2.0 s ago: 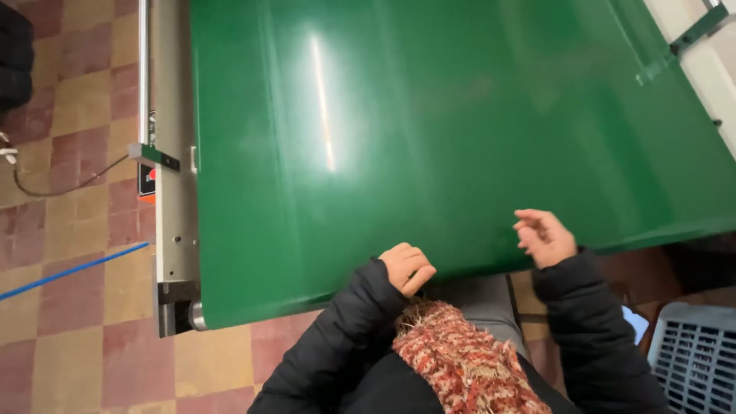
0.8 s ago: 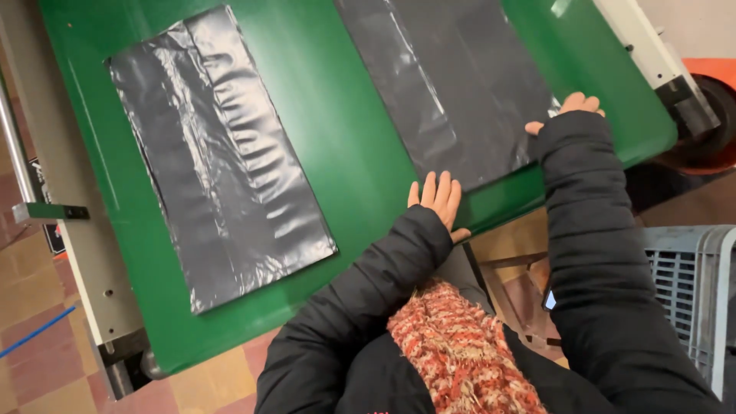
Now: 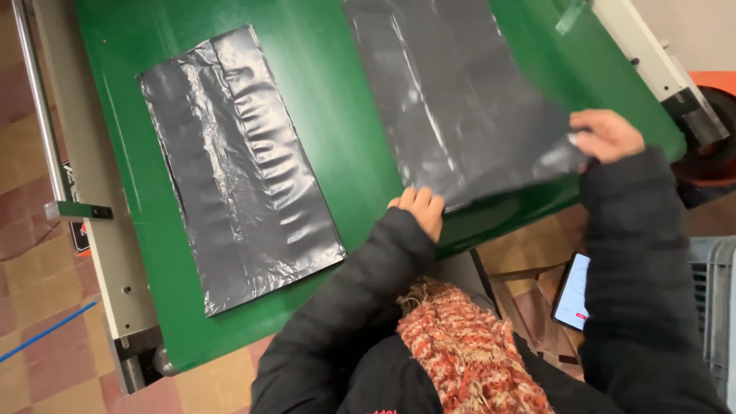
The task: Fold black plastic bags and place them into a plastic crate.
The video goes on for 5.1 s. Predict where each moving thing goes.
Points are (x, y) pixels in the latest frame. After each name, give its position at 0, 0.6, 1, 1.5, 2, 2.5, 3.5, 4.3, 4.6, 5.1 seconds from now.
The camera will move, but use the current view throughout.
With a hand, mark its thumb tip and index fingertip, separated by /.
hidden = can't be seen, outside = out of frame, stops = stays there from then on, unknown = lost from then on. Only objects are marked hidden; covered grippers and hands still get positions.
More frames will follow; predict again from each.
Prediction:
black plastic bag: (466, 98) (436, 131) (426, 131) (424, 156) (435, 154) (425, 172) (425, 159) stops
black plastic bag: (239, 173) (239, 173) (239, 173) (239, 173) (239, 173) (239, 173) (221, 140) (316, 173) (326, 147) (328, 161)
left hand: (437, 214)/(435, 211) (347, 98)/(348, 104) (351, 107)/(342, 107) (325, 131)/(375, 141) (391, 207)/(387, 182) (391, 158)/(401, 167) (273, 259)/(259, 238) (210, 241)/(210, 228) (212, 117)/(201, 110) (243, 140)/(261, 140)
right hand: (580, 140)/(579, 120) (486, 68)/(513, 70) (456, 72)/(467, 36) (484, 127)/(481, 119) (471, 180)/(467, 169) (452, 194)/(450, 183) (286, 271)/(265, 225) (388, 204)/(385, 193) (323, 90)/(329, 78) (307, 101)/(306, 83)

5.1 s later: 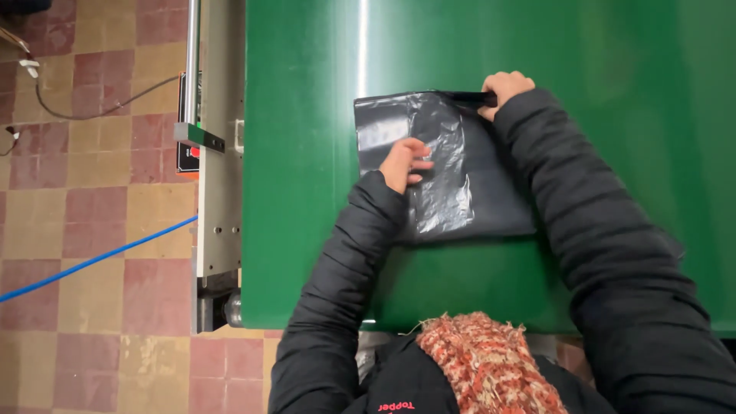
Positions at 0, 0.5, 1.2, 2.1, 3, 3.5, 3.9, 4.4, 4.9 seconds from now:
black plastic bag: (633, 246) (633, 246) (633, 246) (657, 245) outside hidden hidden hidden hidden
black plastic bag: (446, 167) (436, 182) (450, 192) (592, 219) outside hidden hidden hidden hidden
left hand: (407, 146)/(414, 144) (377, 226)/(357, 192) (423, 205)/(419, 203) (628, 223)/(611, 207) (699, 354)/(725, 344) (662, 341)/(682, 334) (631, 329)/(631, 316) (615, 343)/(603, 341) (670, 301)/(682, 253)
right hand: (481, 115)/(487, 94) (511, 228)/(501, 220) (483, 237)/(476, 220) (680, 265)/outside outside unknown

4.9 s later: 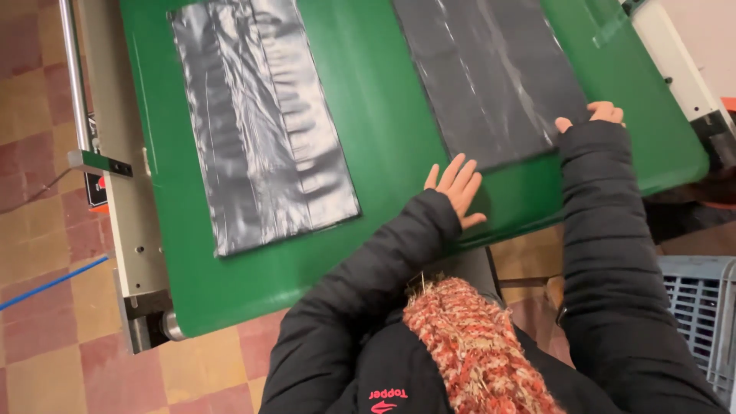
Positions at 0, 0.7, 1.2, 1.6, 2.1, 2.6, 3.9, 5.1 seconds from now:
black plastic bag: (492, 71) (492, 82) (489, 76) (464, 89) (461, 111) (461, 116) (479, 155) (453, 159)
black plastic bag: (265, 121) (265, 121) (265, 121) (265, 121) (265, 121) (265, 121) (265, 121) (38, 232)
left hand: (479, 218)/(474, 175) (495, 214)/(476, 176) (495, 205)/(478, 174) (429, 205)/(426, 198) (393, 74)/(384, 67) (401, 69)/(380, 60) (437, 131)/(440, 162) (291, 257)/(273, 226)
right hand: (560, 121)/(589, 106) (575, 124)/(566, 106) (585, 115)/(583, 116) (602, 159)/(595, 128) (515, 62)/(536, 66) (493, 69)/(509, 43) (487, 188)/(480, 172) (285, 227)/(272, 196)

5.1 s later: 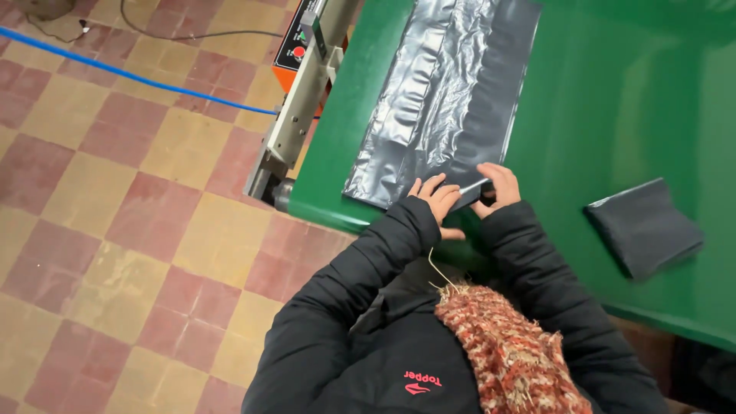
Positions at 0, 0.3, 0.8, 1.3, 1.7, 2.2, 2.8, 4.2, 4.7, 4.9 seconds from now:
black plastic bag: (644, 228) (644, 228) (644, 228) (644, 228) (644, 228) (644, 228) (644, 228) (676, 248) hidden hidden
black plastic bag: (446, 98) (456, 124) (498, 145) (487, 156) (486, 154) (500, 155) (511, 186) (699, 245) hidden hidden
left hand: (460, 228)/(457, 193) (400, 228)/(410, 208) (455, 83)/(446, 76) (478, 105)/(470, 97) (401, 100)/(443, 118) (437, 186)/(436, 181) (502, 168)/(483, 155) (712, 231)/outside (536, 226)/(537, 213) (525, 227)/(521, 215)
right hand: (468, 200)/(479, 167) (498, 241)/(493, 225) (567, 122)/(573, 108) (532, 114)/(544, 100) (546, 163)/(544, 155) (474, 197)/(472, 166) (528, 201)/(516, 194) outside unknown

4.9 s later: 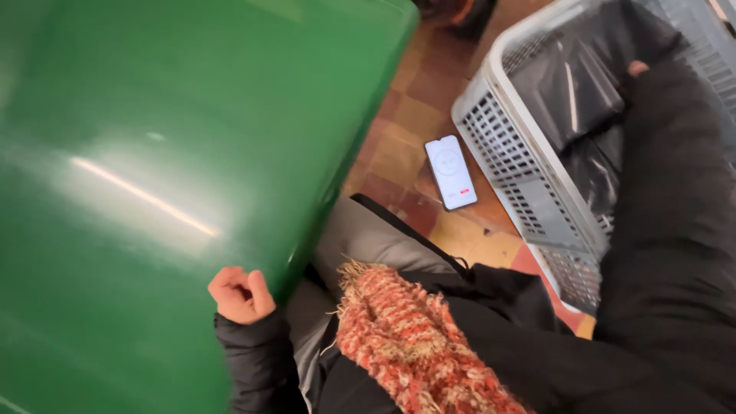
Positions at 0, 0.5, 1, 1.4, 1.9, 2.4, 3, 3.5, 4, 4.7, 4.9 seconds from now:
black plastic bag: hidden (19, 29) (190, 17) (202, 7) (191, 91) (235, 88) (219, 105) (235, 134) (286, 104) stops
left hand: (256, 273)/(239, 272) (314, 224)/(300, 235) (327, 186)/(297, 152) (331, 140)/(280, 102) (243, 232)/(236, 227) (126, 100)/(110, 98) (130, 145)/(177, 115) (227, 204)/(170, 186) (243, 124)/(271, 146) (213, 291)/(171, 282) (194, 309)/(137, 299)

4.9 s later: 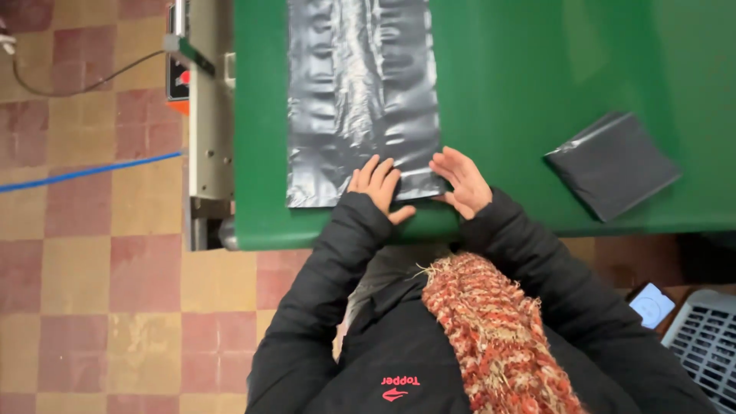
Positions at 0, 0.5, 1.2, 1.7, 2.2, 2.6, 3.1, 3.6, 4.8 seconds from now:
black plastic bag: (613, 166) (613, 166) (613, 166) (613, 166) (613, 166) (613, 166) (613, 166) (620, 150) hidden
black plastic bag: (363, 98) (387, 100) (400, 84) (388, 79) (384, 88) (409, 127) (444, 118) (650, 156) hidden
left hand: (408, 212)/(392, 171) (346, 226)/(345, 218) (338, 40)/(327, 42) (310, 71)/(358, 75) (346, 151)/(344, 129) (375, 118)/(389, 143) (415, 122)/(402, 115) (604, 135)/(581, 118) (559, 212)/(557, 195)
right hand: (454, 195)/(448, 153) (480, 217)/(473, 209) (435, 33)/(442, 11) (443, 62)/(438, 52) (423, 136)/(408, 113) (415, 187)/(414, 180) (452, 149)/(463, 139) (633, 170)/(700, 148) unknown

